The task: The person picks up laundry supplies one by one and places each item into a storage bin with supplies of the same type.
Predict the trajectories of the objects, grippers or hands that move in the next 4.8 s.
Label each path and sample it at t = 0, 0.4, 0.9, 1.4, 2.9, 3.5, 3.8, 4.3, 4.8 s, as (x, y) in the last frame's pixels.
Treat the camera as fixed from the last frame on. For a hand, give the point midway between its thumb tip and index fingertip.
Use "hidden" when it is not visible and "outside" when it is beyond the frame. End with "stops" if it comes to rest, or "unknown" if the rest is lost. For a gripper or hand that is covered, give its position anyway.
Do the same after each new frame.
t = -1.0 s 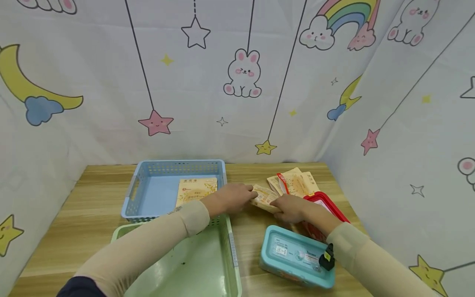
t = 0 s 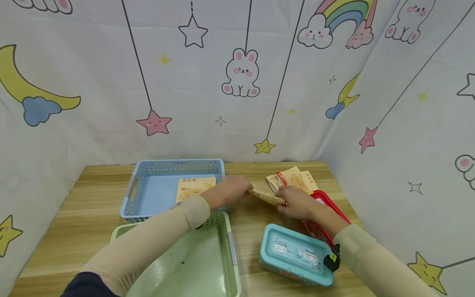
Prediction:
yellow laundry pouch with red stripe: (266, 196) (264, 188) (264, 187) (265, 186) (264, 173) (263, 169) (262, 166) (257, 162) (254, 159)
left hand: (243, 194) (243, 186) (245, 185) (247, 184) (248, 165) (246, 160) (245, 157) (241, 151) (238, 151)
right hand: (273, 204) (272, 195) (274, 191) (275, 185) (276, 178) (275, 175) (272, 171) (270, 168) (267, 163)

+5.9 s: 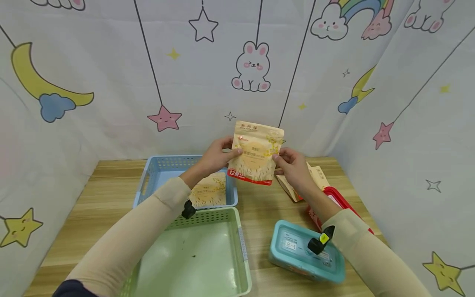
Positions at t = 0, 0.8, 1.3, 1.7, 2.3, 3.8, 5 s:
yellow laundry pouch with red stripe: (255, 153) (241, 153) (230, 156) (222, 159) (213, 161) (199, 164) (188, 165)
left hand: (239, 148) (226, 148) (215, 152) (207, 155) (198, 157) (182, 157) (173, 154)
right hand: (269, 157) (255, 155) (244, 159) (237, 161) (229, 163) (214, 166) (204, 165)

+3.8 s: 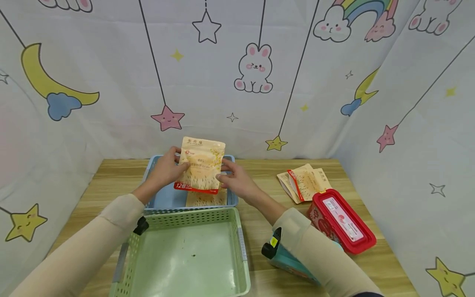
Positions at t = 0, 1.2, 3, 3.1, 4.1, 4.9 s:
yellow laundry pouch with red stripe: (200, 165) (190, 166) (177, 180) (177, 181) (178, 186) (179, 188)
left hand: (184, 157) (175, 155) (160, 172) (159, 172) (164, 179) (169, 193)
right hand: (216, 167) (206, 166) (190, 176) (190, 177) (186, 182) (187, 185)

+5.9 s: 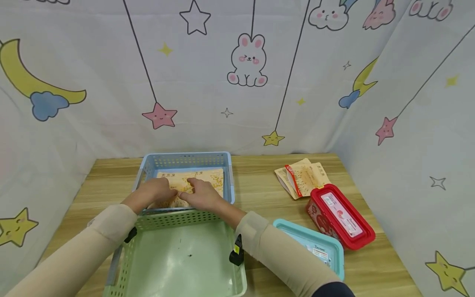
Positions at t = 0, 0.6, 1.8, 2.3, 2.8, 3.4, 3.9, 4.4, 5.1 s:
left hand: (169, 196) (169, 193) (166, 184) (184, 173) (194, 162) (200, 155) (207, 157) (214, 158) (236, 157)
right hand: (180, 185) (179, 185) (177, 181) (187, 171) (203, 162) (225, 156) (235, 153) (245, 152) (267, 146)

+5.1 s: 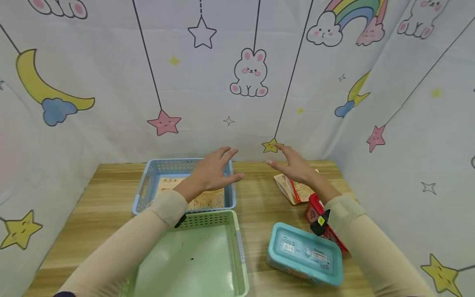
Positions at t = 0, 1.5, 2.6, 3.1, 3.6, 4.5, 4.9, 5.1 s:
yellow laundry pouch with red stripe: (304, 190) (304, 190) (305, 183) (304, 178) (303, 176) (306, 182) stops
left hand: (237, 161) (279, 170) (286, 176) (297, 174) (293, 175) (294, 184) stops
right hand: (267, 152) (293, 162) (291, 178) (294, 179) (299, 175) (315, 178) stops

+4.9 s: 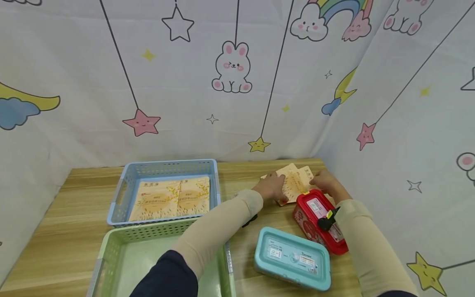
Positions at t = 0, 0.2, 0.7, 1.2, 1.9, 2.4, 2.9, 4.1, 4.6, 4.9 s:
yellow laundry pouch with red stripe: (293, 184) (293, 183) (294, 179) (289, 171) (280, 172) (274, 170) (273, 165) (266, 152) (257, 154) (250, 155)
left hand: (281, 186) (281, 187) (279, 185) (274, 168) (268, 154) (266, 155) (266, 151) (252, 139) (242, 144) (235, 145)
right hand: (307, 180) (305, 180) (306, 169) (297, 157) (281, 154) (277, 153) (279, 148) (276, 151) (267, 151) (261, 153)

